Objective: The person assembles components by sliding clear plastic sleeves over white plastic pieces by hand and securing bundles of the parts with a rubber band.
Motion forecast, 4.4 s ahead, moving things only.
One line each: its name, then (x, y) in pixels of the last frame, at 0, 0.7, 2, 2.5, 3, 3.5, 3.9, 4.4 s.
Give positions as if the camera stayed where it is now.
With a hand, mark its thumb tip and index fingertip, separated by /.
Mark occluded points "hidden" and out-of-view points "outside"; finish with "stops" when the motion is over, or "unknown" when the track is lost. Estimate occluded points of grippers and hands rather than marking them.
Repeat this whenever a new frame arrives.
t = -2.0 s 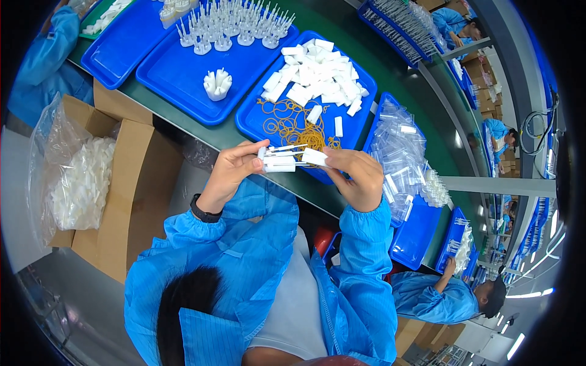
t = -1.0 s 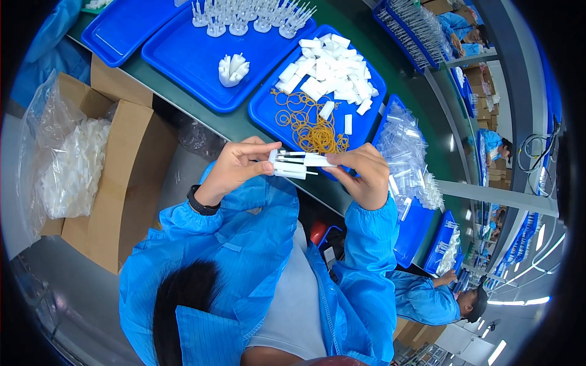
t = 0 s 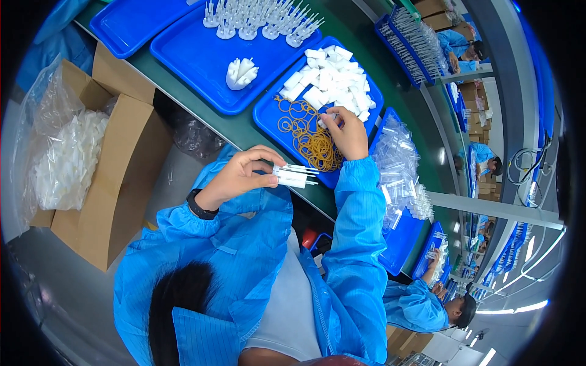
white pronged plastic holder: (290, 176) (289, 174) (290, 168) (288, 187) (292, 177) (287, 166) stops
white plastic piece: (326, 120) (333, 118) (313, 164) (293, 180) hidden hidden hidden hidden
white plastic piece: (346, 133) (346, 133) (346, 133) (346, 133) (346, 132) (347, 134) (337, 141) (327, 140)
left hand: (276, 179)/(283, 164) (278, 180)/(284, 153) (276, 177)/(281, 149) (273, 195)/(287, 168) (276, 184)/(285, 160) (273, 171)/(278, 145) (274, 171)/(281, 147) (274, 172)/(280, 150)
right hand: (327, 118)/(331, 115) (332, 122)/(331, 108) (326, 174)/(324, 162) (305, 193)/(299, 177) (352, 134)/(357, 132) (348, 138)/(354, 132) (343, 141)/(343, 136) (332, 144)/(334, 137)

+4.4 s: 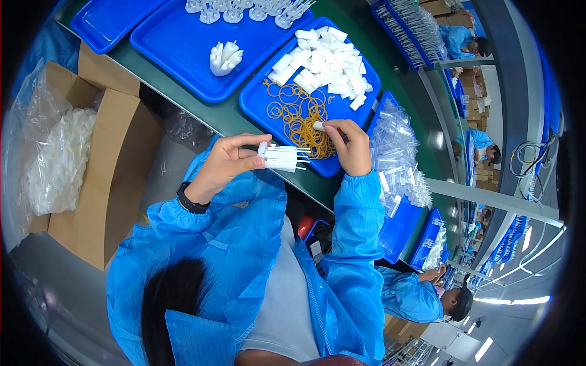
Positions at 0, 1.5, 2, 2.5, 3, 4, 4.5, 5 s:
white pronged plastic holder: (277, 157) (281, 164) (286, 173) (289, 176) (284, 167) (279, 161) (282, 174) (252, 149)
white plastic piece: (320, 126) (314, 166) hidden hidden hidden hidden hidden hidden
white plastic piece: (307, 81) (307, 81) (307, 81) (308, 81) (318, 92) (311, 153) (285, 164) hidden
left hand: (263, 162)/(270, 138) (265, 171)/(274, 141) (269, 178)/(281, 149) (272, 184)/(284, 156) (269, 173)/(278, 147) (264, 168)/(270, 141) (264, 174)/(277, 149) (232, 144)/(254, 131)
right hand: (326, 131)/(328, 123) (329, 178)/(328, 165) (324, 151)/(317, 135) (311, 87)/(319, 80) (316, 104)/(326, 102) (326, 166)/(320, 154) (302, 174)/(296, 154) (401, 172)/(407, 161)

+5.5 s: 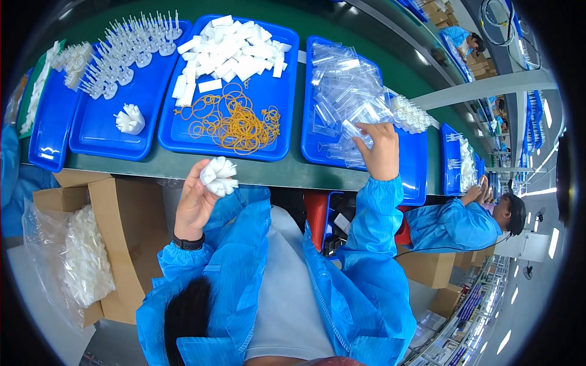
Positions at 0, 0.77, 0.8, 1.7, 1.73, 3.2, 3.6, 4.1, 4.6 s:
white pronged plastic holder: (219, 176) (237, 175) (238, 176) (232, 176) (232, 176) (235, 177) (234, 177) (229, 180) (228, 178)
clear plastic sleeve: (357, 134) (271, 170) (269, 171) (240, 181) (241, 181) (253, 172) (249, 176) (248, 177) (253, 174)
left hand: (196, 181)/(209, 158) (229, 186)/(226, 165) (230, 186)/(226, 166) (236, 190)/(227, 172) (236, 190)/(227, 172) (239, 189)/(232, 171) (237, 187)/(231, 172) (235, 192)/(229, 177) (227, 189)/(226, 168)
right hand: (358, 141)/(360, 126) (288, 176)/(283, 160) (284, 177)/(278, 161) (259, 189)/(251, 167) (259, 190)/(252, 169) (261, 183)/(259, 160) stops

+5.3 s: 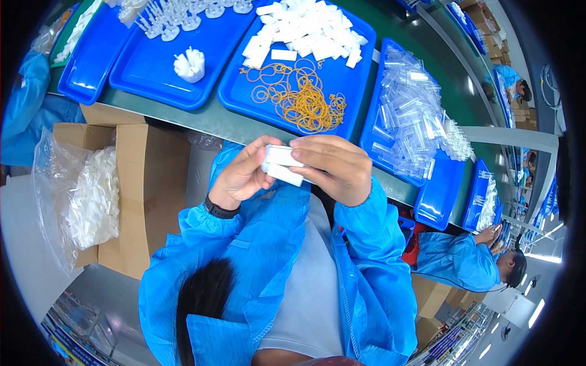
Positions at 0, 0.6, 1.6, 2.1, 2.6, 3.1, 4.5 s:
white pronged plastic holder: (283, 165) (279, 151) (285, 156) (287, 153) (290, 156) stops
clear plastic sleeve: (285, 156) (275, 155) (281, 165) (284, 162) (290, 166) (291, 166) hidden
clear plastic sleeve: hidden hidden hidden (365, 129) (328, 145) (331, 152) (312, 158)
left hand: (255, 148)/(278, 141) (254, 146)/(265, 137) (263, 156)/(271, 141) (267, 154)/(274, 138) (274, 160)/(281, 139) (275, 161)/(281, 139) (290, 166)/(289, 153)
right hand: (298, 169)/(297, 152) (380, 139)/(384, 124) (380, 123)/(377, 113) (367, 150)/(372, 125) (329, 158)/(332, 139) (342, 169)/(347, 139) (321, 169)/(324, 144)

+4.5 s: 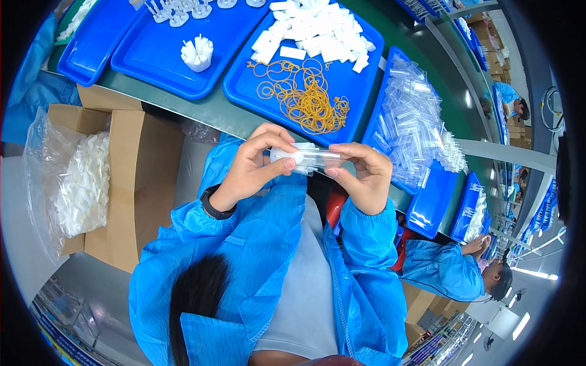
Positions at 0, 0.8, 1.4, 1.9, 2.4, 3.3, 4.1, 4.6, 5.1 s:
white pronged plastic holder: (293, 158) (285, 159) (276, 154) (293, 157) (298, 156) (299, 160) (294, 158) (296, 169) (283, 170)
clear plastic sleeve: (318, 159) (290, 152) (273, 155) (294, 169) (301, 168) hidden hidden hidden hidden
clear plastic sleeve: hidden hidden hidden hidden (353, 156) (322, 161) (325, 165) (299, 159) (281, 174)
left hand: (294, 165)/(295, 152) (259, 134)/(275, 133) (253, 141)/(265, 141) (280, 163)/(287, 136) (287, 164)/(291, 141) (296, 172)/(300, 152) (293, 156)/(298, 143) (269, 147)/(293, 144) (254, 153)/(268, 158)
right hand: (325, 171)/(332, 146) (308, 168)/(314, 152) (358, 145)/(359, 133) (377, 142)/(381, 132) (359, 169)/(373, 139) (332, 170)/(336, 142) (328, 175)/(333, 154) (315, 173)/(315, 157) (365, 149)/(360, 135)

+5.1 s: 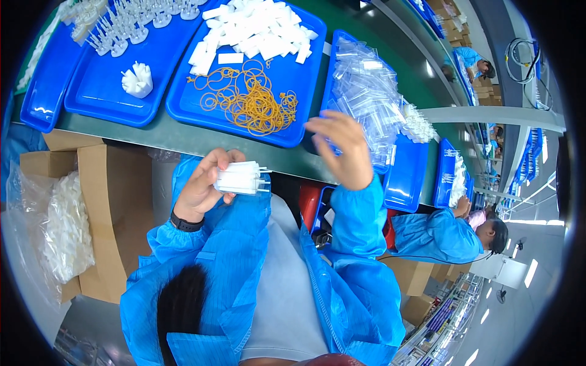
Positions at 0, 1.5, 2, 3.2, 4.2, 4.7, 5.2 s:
white pronged plastic holder: (239, 178) (257, 165) (258, 168) (255, 171) (247, 173) (244, 173) (255, 163)
clear plastic sleeve: hidden (285, 158) (280, 164) (271, 169) (246, 167) (241, 175) hidden
left hand: (206, 167)/(223, 169) (249, 177)/(251, 151) (257, 180)/(256, 158) (250, 174)/(249, 166) (220, 163)/(239, 155) (216, 168)/(241, 135) (241, 174)/(260, 141)
right hand: (320, 140)/(312, 127) (281, 173)/(283, 141) (274, 173)/(278, 147) (269, 186)/(278, 157) (270, 173)/(260, 159) (322, 139)/(315, 122) (341, 132)/(338, 117)

